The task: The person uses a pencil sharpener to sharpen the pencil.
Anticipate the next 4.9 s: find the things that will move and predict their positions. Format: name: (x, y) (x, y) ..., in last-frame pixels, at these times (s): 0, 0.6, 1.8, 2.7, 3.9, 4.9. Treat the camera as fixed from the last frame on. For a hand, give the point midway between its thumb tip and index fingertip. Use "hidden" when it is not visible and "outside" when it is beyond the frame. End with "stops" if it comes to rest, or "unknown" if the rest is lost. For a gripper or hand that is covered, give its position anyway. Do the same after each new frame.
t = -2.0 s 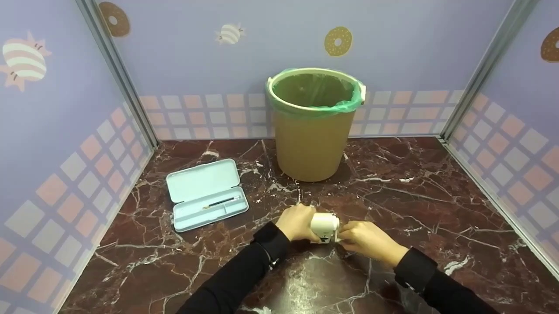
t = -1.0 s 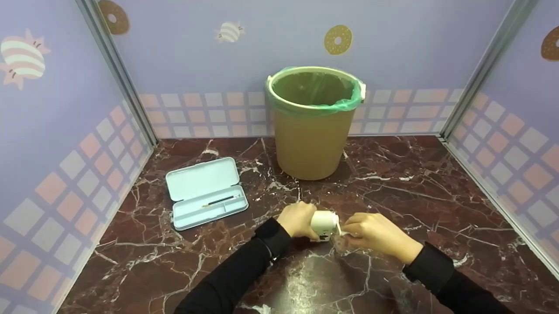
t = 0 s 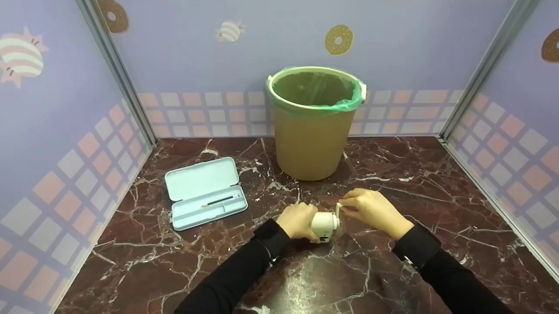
right hand: (337, 203) (333, 209) (336, 237) (342, 220) (333, 210) (337, 236)

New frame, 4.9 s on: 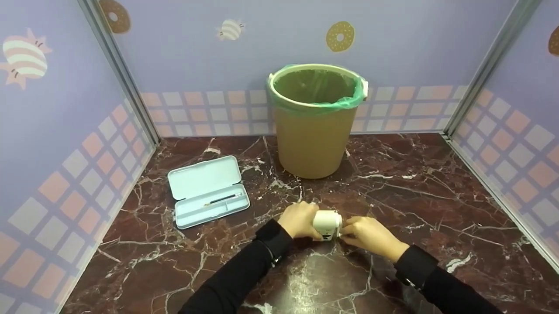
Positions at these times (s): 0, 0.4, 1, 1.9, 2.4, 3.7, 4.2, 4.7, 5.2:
right hand: (339, 234) (341, 238) (345, 224) (337, 200) (341, 221) (345, 225) (342, 205) (337, 200) (340, 219)

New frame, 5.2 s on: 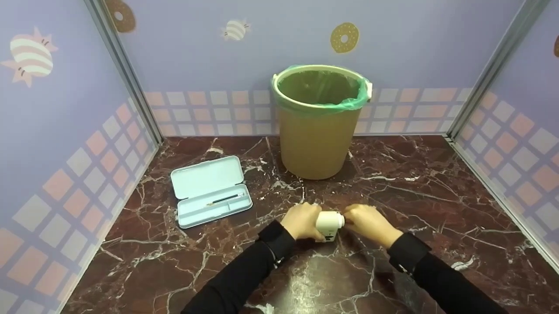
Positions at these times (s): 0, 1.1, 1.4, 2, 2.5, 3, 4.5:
right hand: (342, 220) (347, 230) (347, 222) (341, 202) (341, 217) (341, 233) (338, 204)

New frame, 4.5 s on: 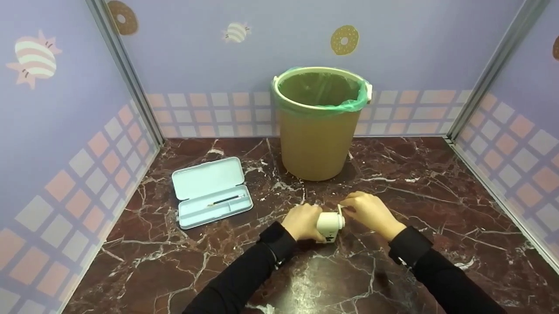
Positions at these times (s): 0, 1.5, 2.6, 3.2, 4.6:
white hand-crank pencil sharpener: (328, 226) (328, 226) (327, 226) (329, 225) (352, 222)
left hand: (317, 227) (318, 227) (318, 227) (318, 227) (344, 224)
right hand: (339, 205) (349, 228) (339, 215) (342, 232) (354, 220)

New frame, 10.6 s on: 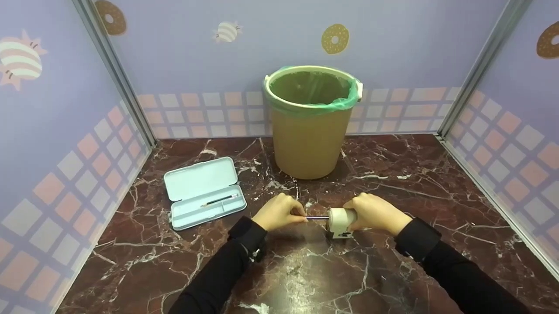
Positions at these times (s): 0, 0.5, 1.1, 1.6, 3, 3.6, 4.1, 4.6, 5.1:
dark pencil: (319, 217) (317, 217) (290, 215) (295, 210) (327, 183) (326, 178) (328, 177) (330, 181) (321, 193)
left hand: (303, 216) (301, 215) (282, 214) (283, 212) (322, 195) (324, 191) (324, 190) (327, 193) (312, 192)
right hand: (346, 219) (345, 220) (346, 220) (346, 221) (344, 220) (343, 213) (332, 187) (325, 186) (322, 192)

